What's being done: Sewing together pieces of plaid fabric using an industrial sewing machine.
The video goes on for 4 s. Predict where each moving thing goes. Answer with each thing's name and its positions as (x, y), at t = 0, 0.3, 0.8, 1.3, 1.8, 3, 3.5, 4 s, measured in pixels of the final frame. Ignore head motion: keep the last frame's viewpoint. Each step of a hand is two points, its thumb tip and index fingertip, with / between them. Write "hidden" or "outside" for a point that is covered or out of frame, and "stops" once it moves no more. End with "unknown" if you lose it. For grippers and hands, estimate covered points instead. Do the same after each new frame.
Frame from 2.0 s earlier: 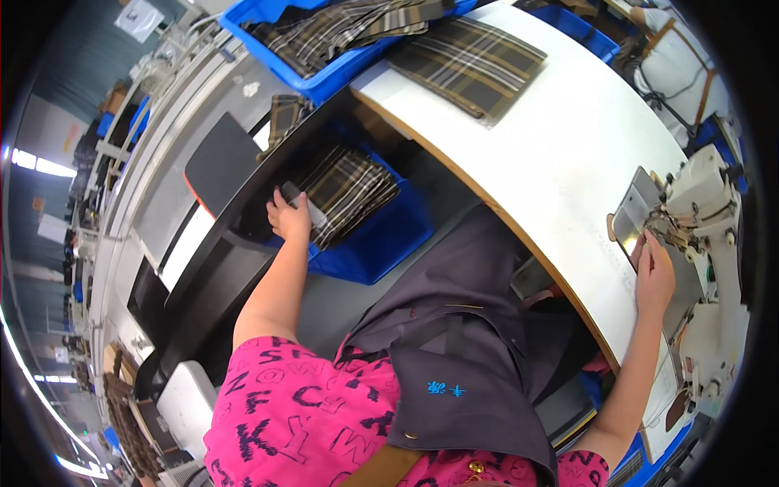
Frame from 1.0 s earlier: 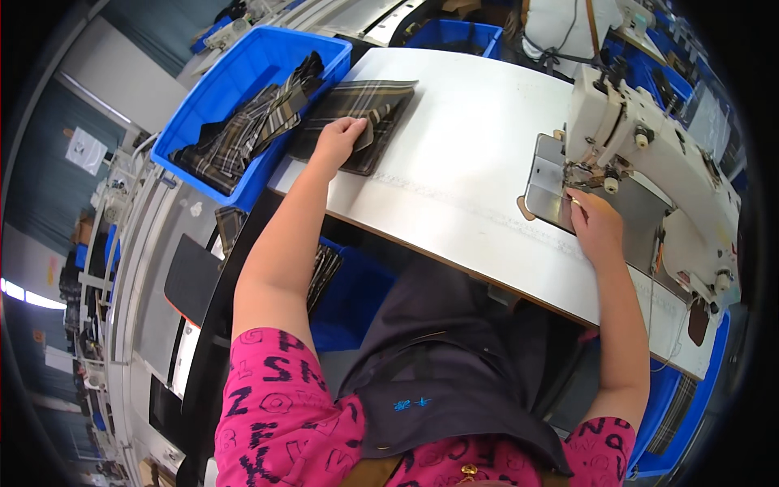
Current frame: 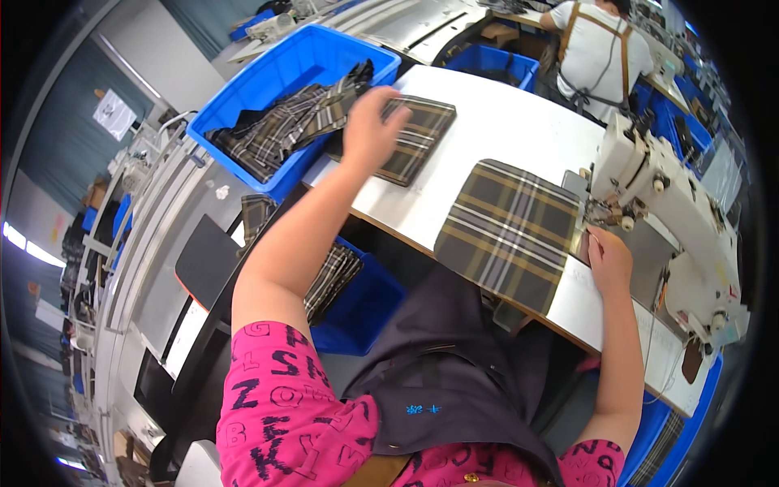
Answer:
plaid fabric panel with white strip: (319, 110) (333, 106) (333, 108) (332, 105) (327, 111) (472, 240) (478, 208) (512, 240)
left hand: (409, 114)/(399, 99) (324, 98)/(316, 87) (314, 63)/(316, 67) (329, 87)/(327, 88) (366, 124)/(367, 124) (507, 209)/(521, 156) (465, 102)/(467, 100) (555, 201)/(551, 187)
right hand: (594, 239)/(592, 230) (595, 238)/(592, 228) (600, 240)/(597, 232) (596, 239)/(594, 231) (600, 240)/(598, 231) (499, 201)/(499, 195) (511, 261)/(488, 258) (552, 289)/(556, 275)

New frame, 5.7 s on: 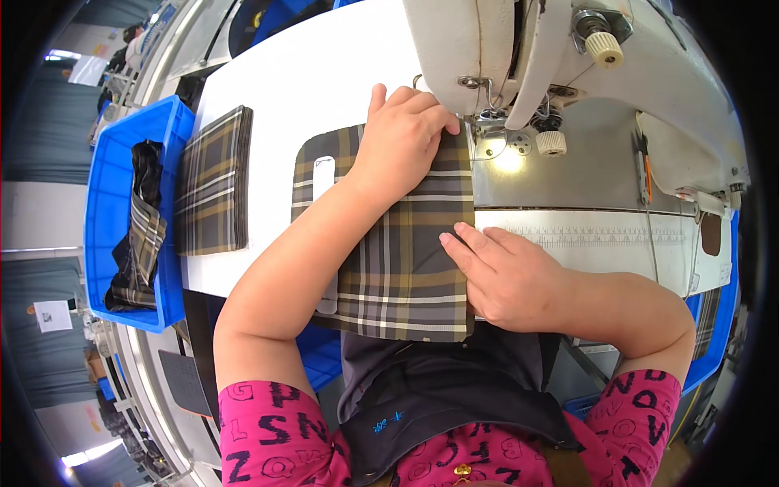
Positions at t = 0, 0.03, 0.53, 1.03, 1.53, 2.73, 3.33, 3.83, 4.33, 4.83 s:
plaid fabric panel with white strip: (392, 237) (392, 238) (400, 251) (401, 251) (400, 250) (395, 188) (391, 149) (393, 136) stops
left hand: (436, 126)/(441, 125) (438, 131)/(444, 130) (459, 174)/(471, 153) (460, 170)/(472, 149) (460, 179)/(468, 149) (456, 193)/(474, 158) (457, 139)/(449, 111) (469, 206)/(472, 176) (454, 219)/(472, 208) (454, 223)/(468, 211)
right hand: (479, 292)/(479, 270) (480, 293)/(480, 271) (486, 304)/(482, 278) (492, 303)/(492, 280) (494, 302)/(490, 277) (494, 263)/(491, 236) (485, 223)/(489, 192) (485, 239)/(496, 219) (476, 263)/(480, 225) (505, 234)/(499, 217)

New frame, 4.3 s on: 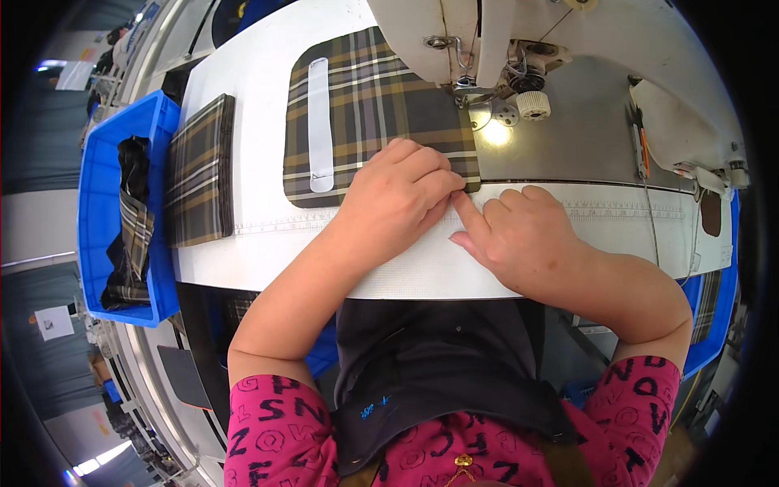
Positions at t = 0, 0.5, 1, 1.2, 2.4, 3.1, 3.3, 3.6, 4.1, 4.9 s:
plaid fabric panel with white strip: (377, 119) (376, 117) (369, 109) (366, 95) (354, 60) (347, 65) (347, 66) (308, 125) (194, 368) (211, 418)
left hand: (440, 195)/(457, 182) (439, 199)/(453, 186) (426, 189)/(456, 176) (421, 171)/(453, 159) (412, 111)/(448, 100) (341, 68)/(330, 53) (317, 74)/(279, 58) (308, 118)/(281, 95) (234, 333)/(222, 320) (220, 276)/(203, 269)
right hand: (464, 241)/(467, 200) (494, 209)/(486, 192) (503, 205)/(477, 176) (502, 194)/(472, 163) (495, 143)/(478, 127) (498, 140)/(478, 125) (497, 139)/(477, 122) (498, 135)/(477, 116) (506, 106)/(486, 92) (508, 111)/(488, 95)

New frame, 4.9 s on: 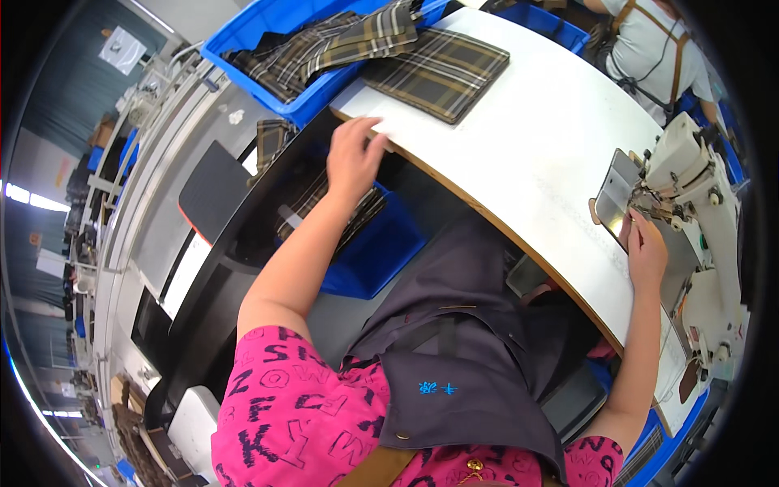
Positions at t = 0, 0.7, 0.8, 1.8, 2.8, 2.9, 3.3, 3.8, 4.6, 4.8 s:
plaid fabric panel: (438, 71) (438, 70) (440, 69) (543, 186) (540, 194) (552, 182) (545, 191) (551, 182) stops
plaid fabric panel: hidden hidden hidden (552, 114) (451, 80) (455, 80) (460, 85) stops
plaid fabric panel with white strip: (363, 37) (363, 37) (363, 37) (363, 37) (363, 37) (363, 37) (363, 37) (368, 28) (512, 254) (499, 267)
left hand: (382, 139)/(374, 121) (448, 85)/(439, 90) (447, 83)/(439, 89) (524, 137)/(514, 124) (411, 48)/(411, 35) (419, 52)/(419, 38) (430, 64)/(430, 50) (333, 2)/(333, 5) (512, 208)/(537, 196) (464, 203)/(477, 190)
right hand: (636, 227)/(632, 211) (634, 225)/(631, 212) (634, 226)/(632, 212) (623, 227)/(624, 218) (555, 261)/(566, 227) (554, 254)/(566, 221) (566, 255)/(576, 228) (563, 251)/(575, 221) (515, 238)/(534, 208) (534, 250)/(540, 246)

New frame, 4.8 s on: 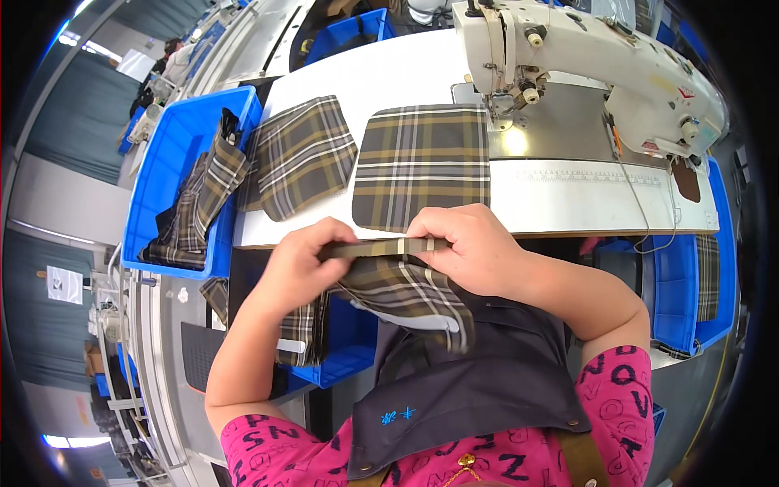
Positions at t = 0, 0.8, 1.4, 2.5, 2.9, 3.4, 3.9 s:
plaid fabric panel with white strip: (399, 282) (422, 174) (421, 189) (422, 189) (432, 197) (434, 193) (435, 191)
left hand: (344, 255)/(344, 240) (456, 105)/(449, 101) (461, 122)/(455, 120) (468, 127)/(470, 123) (480, 151)/(487, 131) stops
right hand: (412, 249)/(414, 242) (473, 218)/(475, 204) (480, 235)/(474, 205) (484, 240)/(481, 207) (506, 245)/(500, 215) (509, 228)/(502, 209) (511, 222)/(502, 203)

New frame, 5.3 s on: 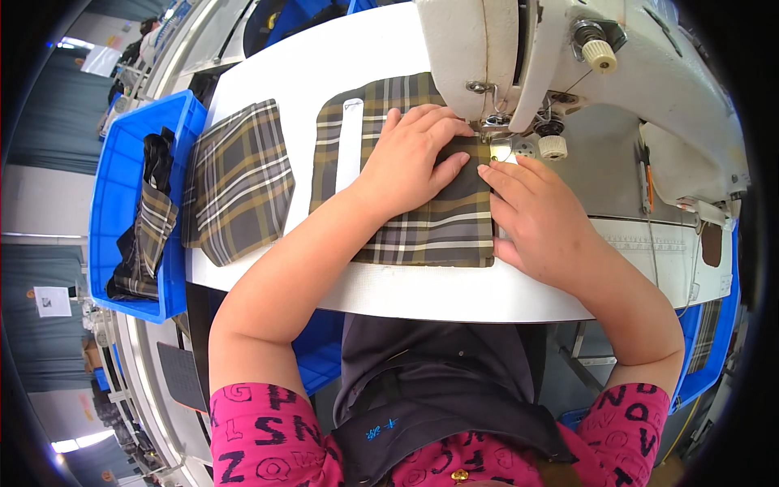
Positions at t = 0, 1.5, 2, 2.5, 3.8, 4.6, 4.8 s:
plaid fabric panel with white strip: (404, 173) (403, 162) (396, 158) (395, 138) (386, 93) (399, 89) (394, 88)
left hand: (459, 157)/(464, 135) (453, 255)/(474, 235) (461, 238)/(487, 203) (459, 214)/(483, 177) (457, 137)/(453, 121) (369, 84)/(349, 57) (350, 92)/(311, 72)
right hand: (495, 241)/(495, 205) (499, 278)/(481, 250) (526, 255)/(499, 239) (520, 236)/(496, 215) (517, 180)/(499, 158) (519, 173)/(504, 156) (516, 169)/(500, 153)

